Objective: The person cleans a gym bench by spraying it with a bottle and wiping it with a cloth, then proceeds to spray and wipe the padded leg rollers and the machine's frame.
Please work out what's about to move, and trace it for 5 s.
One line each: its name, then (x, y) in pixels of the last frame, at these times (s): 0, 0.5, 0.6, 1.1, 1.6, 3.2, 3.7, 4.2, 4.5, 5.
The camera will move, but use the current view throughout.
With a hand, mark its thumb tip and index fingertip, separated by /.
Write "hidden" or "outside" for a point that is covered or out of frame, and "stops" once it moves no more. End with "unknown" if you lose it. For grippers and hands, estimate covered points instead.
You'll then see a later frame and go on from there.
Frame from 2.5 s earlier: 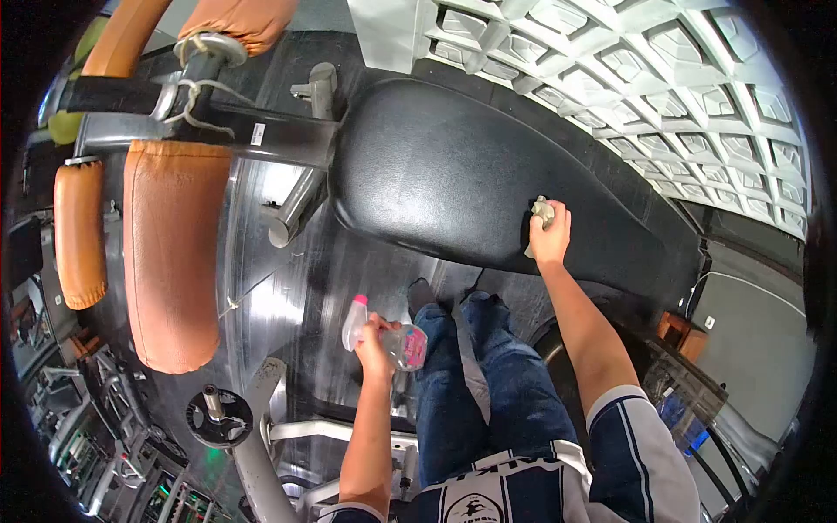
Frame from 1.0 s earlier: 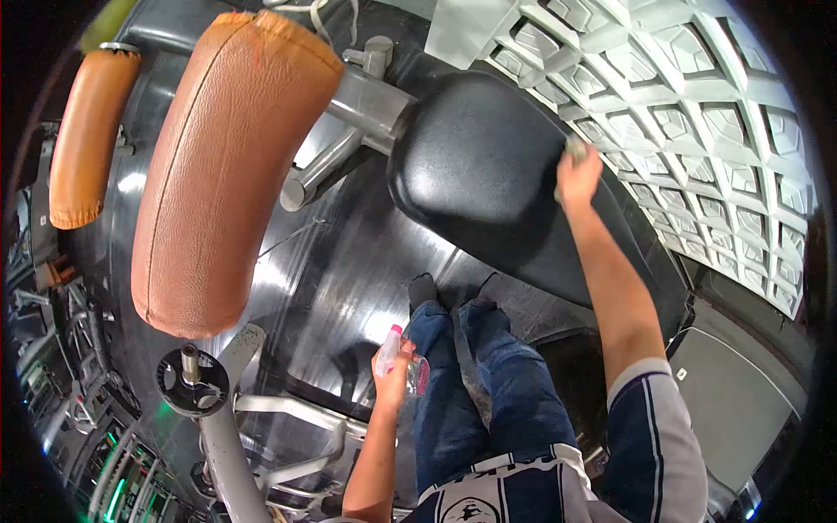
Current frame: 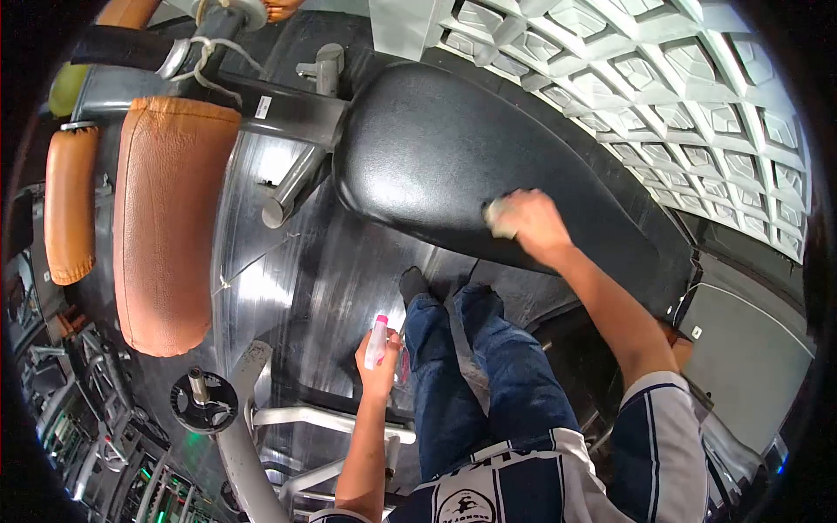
clear spray bottle with pink nozzle: (388, 353) (413, 349) (420, 348) (403, 347) (409, 350) (517, 308) (543, 282) (531, 279) (533, 280) (502, 272)
beige cleaning cloth: (498, 217) (340, 112) (333, 137) (593, 218) (394, 108) (622, 261) (595, 211) (641, 265) (634, 256) (556, 131)
left hand: (396, 332)/(394, 332) (421, 327)/(419, 326) (429, 328)/(426, 326) (417, 330)/(414, 330) (418, 330)/(417, 330) (528, 296)/(522, 295) (555, 268)/(545, 261) (545, 253)/(537, 251) (548, 259)/(543, 257) (516, 275)/(507, 276)
right hand: (514, 221)/(504, 211) (366, 126)/(354, 107) (359, 143)/(340, 128) (595, 205)/(605, 199) (353, 130)/(344, 107) (615, 262)/(621, 258) (595, 225)/(593, 218) (633, 270)/(643, 260) (627, 261)/(641, 253) (550, 141)/(569, 126)

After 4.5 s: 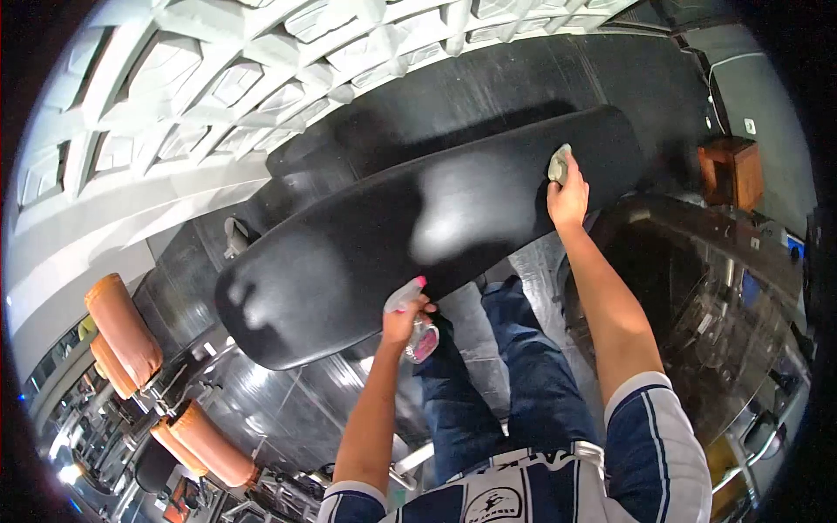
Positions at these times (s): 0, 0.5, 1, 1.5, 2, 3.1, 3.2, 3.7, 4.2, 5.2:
clear spray bottle with pink nozzle: (417, 327) (375, 348) (330, 412) (332, 417) (275, 409) (272, 407) (282, 405) (281, 385) (288, 370) (287, 372)
beige cleaning cloth: (558, 165) (300, 214) (235, 349) (392, 268) (246, 307) (223, 326) (224, 326) (210, 318) (210, 352) (227, 363)
left hand: (421, 294)/(424, 289) (382, 347)/(385, 346) (334, 407)/(337, 405) (320, 400)/(328, 396) (248, 400)/(250, 393) (258, 403)/(263, 403) (267, 398)/(277, 397) (263, 379)/(273, 371) (267, 362)/(274, 355) (265, 364)/(273, 355)
right hand: (555, 179)/(565, 153) (308, 225)/(298, 202) (241, 363)/(231, 361) (409, 276)/(389, 262) (264, 311)/(241, 300) (224, 320)/(210, 306) (225, 319)/(210, 305) (205, 313)/(199, 296) (213, 359)/(212, 358) (224, 360)/(226, 358)

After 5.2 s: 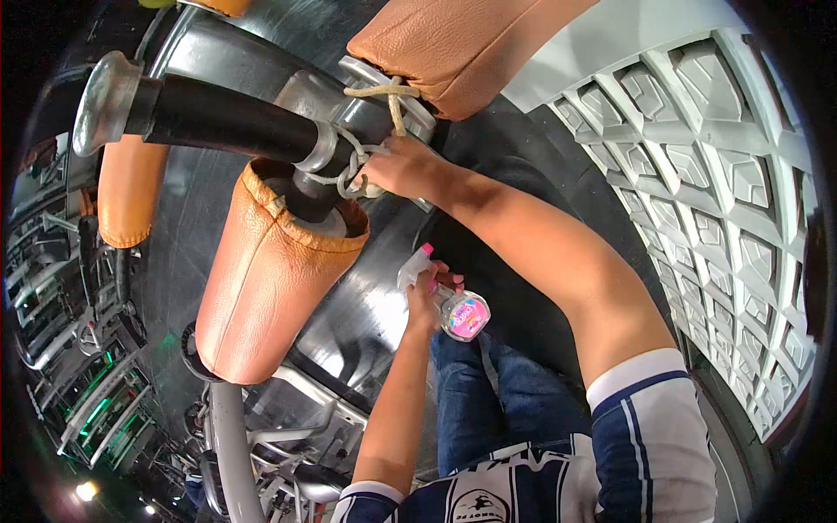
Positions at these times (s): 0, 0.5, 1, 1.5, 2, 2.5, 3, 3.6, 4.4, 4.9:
clear spray bottle with pink nozzle: (452, 305) (453, 306) (453, 305) (454, 313) (456, 312) (428, 383) (475, 384) (471, 383) (402, 434) (331, 495)
beige cleaning cloth: (370, 184) (458, 150) (416, 143) (413, 174) (409, 208) (442, 177) (411, 187) (428, 136) (374, 261) (431, 454)
left hand: (430, 262)/(443, 264) (429, 263)/(443, 264) (432, 263)/(443, 264) (425, 264)/(429, 262) (444, 271)/(451, 266) (434, 358)/(438, 349) (494, 379)/(490, 371) (493, 376)/(484, 368) (421, 429)/(416, 419) (341, 490)/(339, 480)
right hand: (377, 179)/(376, 179) (455, 151)/(455, 136) (413, 142)/(411, 128) (342, 184)/(340, 179) (414, 216)/(421, 201) (450, 160)/(442, 149) (417, 216)/(420, 205) (417, 138)/(422, 137) (378, 266)/(399, 251) (436, 452)/(429, 437)

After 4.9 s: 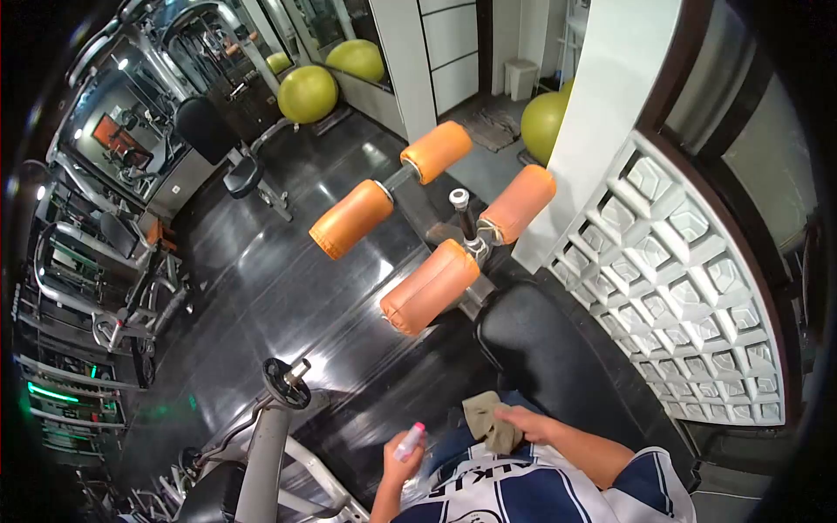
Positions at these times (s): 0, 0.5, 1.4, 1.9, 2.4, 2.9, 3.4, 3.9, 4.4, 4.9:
clear spray bottle with pink nozzle: (411, 451) (389, 442) (385, 377) (357, 358) (311, 305) (375, 281) (380, 289) (412, 307) (373, 293) (382, 265)
beige cleaning cloth: (489, 421) (489, 348) (512, 382) (513, 244) (402, 299) (425, 323) (446, 274) (441, 346) (459, 261) (437, 295)
left hand: (423, 441)/(423, 433) (402, 433)/(402, 422) (397, 364)/(396, 370) (366, 336)/(369, 337) (326, 293)/(330, 294) (386, 289)/(397, 284) (387, 299)/(396, 294) (410, 313)/(428, 301) (378, 302)/(394, 290) (386, 272)/(402, 267)
right hand: (495, 407)/(486, 413) (498, 384)/(481, 353) (511, 377)/(510, 372) (507, 240)/(512, 237) (398, 330)/(396, 294) (438, 326)/(442, 323) (435, 290)/(450, 276) (447, 332)/(447, 333) (438, 280)/(457, 258) (449, 285)/(451, 282)

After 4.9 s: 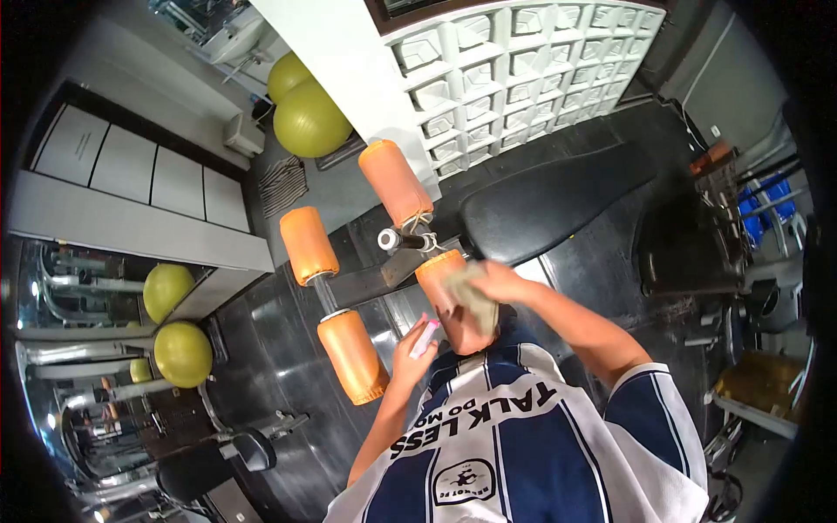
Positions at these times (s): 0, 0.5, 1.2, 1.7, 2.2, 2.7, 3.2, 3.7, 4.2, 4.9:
clear spray bottle with pink nozzle: (424, 341) (416, 343) (441, 332) (412, 341) (445, 354) (421, 345) (443, 329) (439, 348) (432, 365) (377, 341)
beige cleaning cloth: (472, 295) (471, 327) (497, 278) (461, 336) (507, 239) (459, 343) (467, 236) (490, 319) (444, 271) (500, 336)
left hand: (432, 339)/(431, 321) (423, 347)/(424, 325) (443, 339)/(458, 314) (413, 344)/(419, 322) (447, 359)/(460, 329) (428, 345)/(432, 317) (444, 335)/(452, 305) (446, 348)/(452, 320) (438, 367)/(442, 348) (374, 315)/(378, 310)
right hand: (468, 281)/(462, 278) (478, 358)/(463, 334) (509, 277)/(497, 268) (472, 362)/(459, 348) (492, 253)/(492, 225) (464, 369)/(451, 360) (465, 262)/(462, 238) (503, 326)/(497, 308) (458, 289)/(447, 261) (516, 346)/(510, 330)

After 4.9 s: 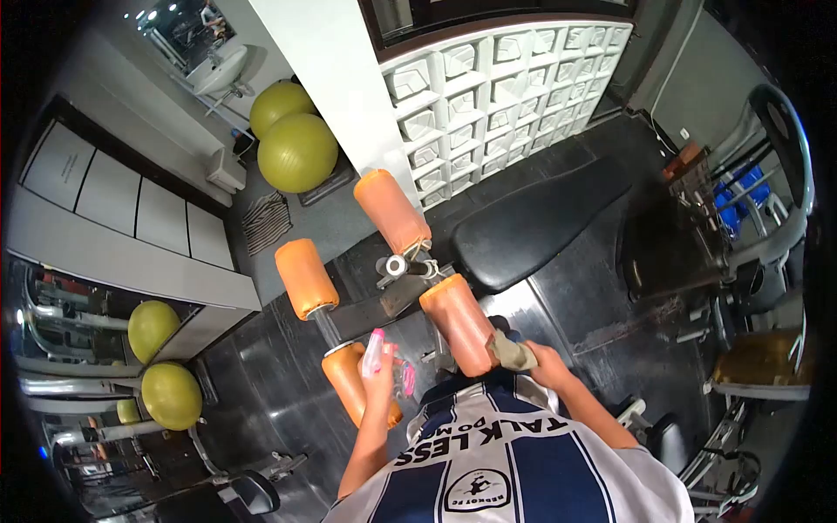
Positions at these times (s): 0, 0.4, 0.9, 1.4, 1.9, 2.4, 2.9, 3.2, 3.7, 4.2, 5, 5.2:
clear spray bottle with pink nozzle: (391, 369) (407, 367) (456, 412) (437, 405) (433, 398) (434, 387) (444, 382) (443, 394) (409, 398) (418, 433) (431, 415) (426, 404)
beige cleaning cloth: (510, 352) (526, 290) (385, 280) (384, 267) (410, 269) (408, 270) (408, 268) (420, 262) (396, 261) (386, 274) (450, 274) (453, 252)
left hand: (387, 343)/(389, 338) (398, 344)/(401, 344) (438, 397)/(443, 395) (426, 387)/(426, 386) (430, 379)/(430, 380) (437, 370)/(436, 372) (448, 364)/(445, 366) (449, 376)/(447, 378) (418, 382)/(414, 381) (419, 415)/(419, 416) (432, 395)/(431, 396) (429, 385)/(428, 387)
right hand: (527, 359)/(519, 345) (534, 292)/(525, 280) (401, 282)/(386, 277) (380, 246)/(380, 253) (430, 285)/(413, 261) (416, 280)/(399, 273) (407, 282)/(400, 264) (428, 272)/(418, 258) (394, 242)/(389, 250) (372, 283)/(384, 277) (442, 273)/(443, 272) (449, 226)/(441, 237)

